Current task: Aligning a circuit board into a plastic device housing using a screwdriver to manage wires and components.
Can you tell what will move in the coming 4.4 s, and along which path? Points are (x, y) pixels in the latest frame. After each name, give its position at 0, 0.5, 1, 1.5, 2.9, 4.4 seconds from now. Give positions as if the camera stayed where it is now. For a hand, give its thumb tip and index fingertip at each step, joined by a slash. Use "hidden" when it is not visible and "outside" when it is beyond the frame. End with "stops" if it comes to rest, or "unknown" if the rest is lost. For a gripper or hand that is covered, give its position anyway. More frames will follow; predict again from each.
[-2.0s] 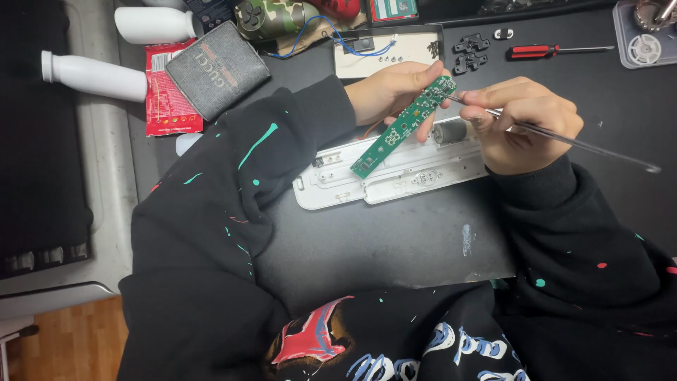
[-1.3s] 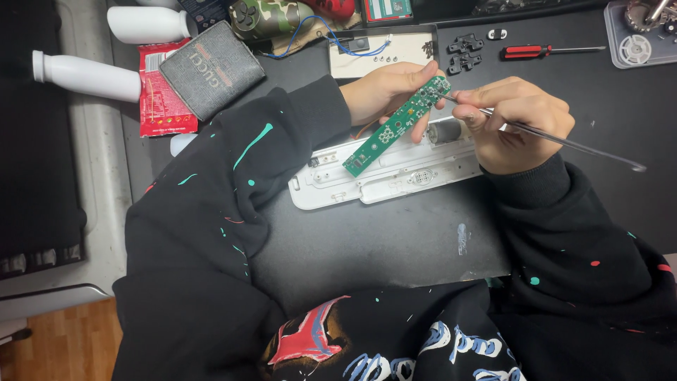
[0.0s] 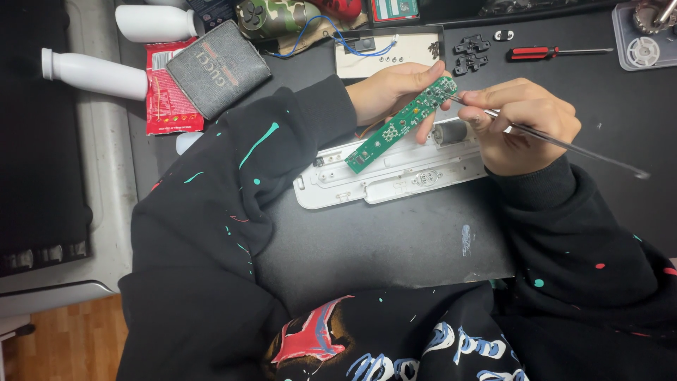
green circuit board: (401, 124) (402, 126) (400, 121) (398, 118) (402, 123) (414, 130)

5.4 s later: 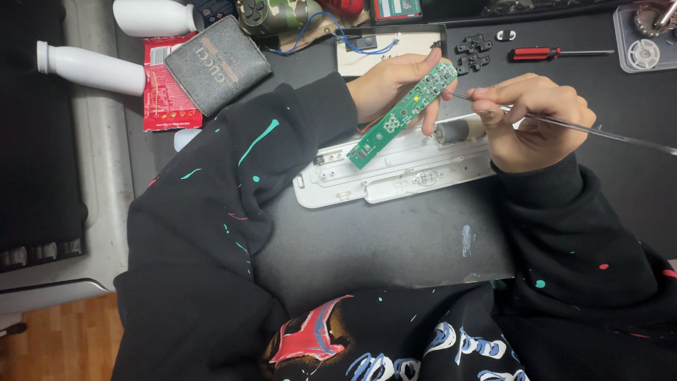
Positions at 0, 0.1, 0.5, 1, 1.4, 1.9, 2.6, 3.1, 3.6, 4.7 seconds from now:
green circuit board: (402, 113) (402, 113) (401, 114) (403, 116) (408, 119) (405, 116) (403, 115) (411, 120) stops
long thin metal tool: (563, 124) (563, 124) (563, 125) (555, 128) (557, 129) (556, 129) (553, 129) stops
right hand: (481, 101)/(513, 120) (481, 100)/(513, 120) (484, 101)/(517, 121) (476, 107)/(506, 124) (481, 104)/(507, 124) (475, 105)/(504, 122) (470, 106)/(498, 126) (471, 106)/(498, 125) (472, 104)/(496, 125) (466, 106)/(493, 129)

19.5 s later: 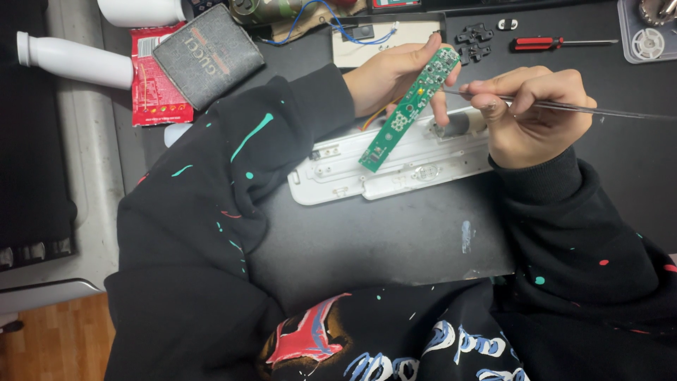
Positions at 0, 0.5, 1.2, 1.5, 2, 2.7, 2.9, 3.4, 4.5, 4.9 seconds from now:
left hand: (441, 33)/(451, 84) (442, 33)/(452, 86) (444, 40)/(456, 90) (446, 42)/(454, 90) (448, 43)/(453, 93) (446, 45)/(450, 97) (449, 45)/(451, 98) (449, 47)/(450, 99) (451, 48)/(459, 100) (448, 38)/(451, 97)

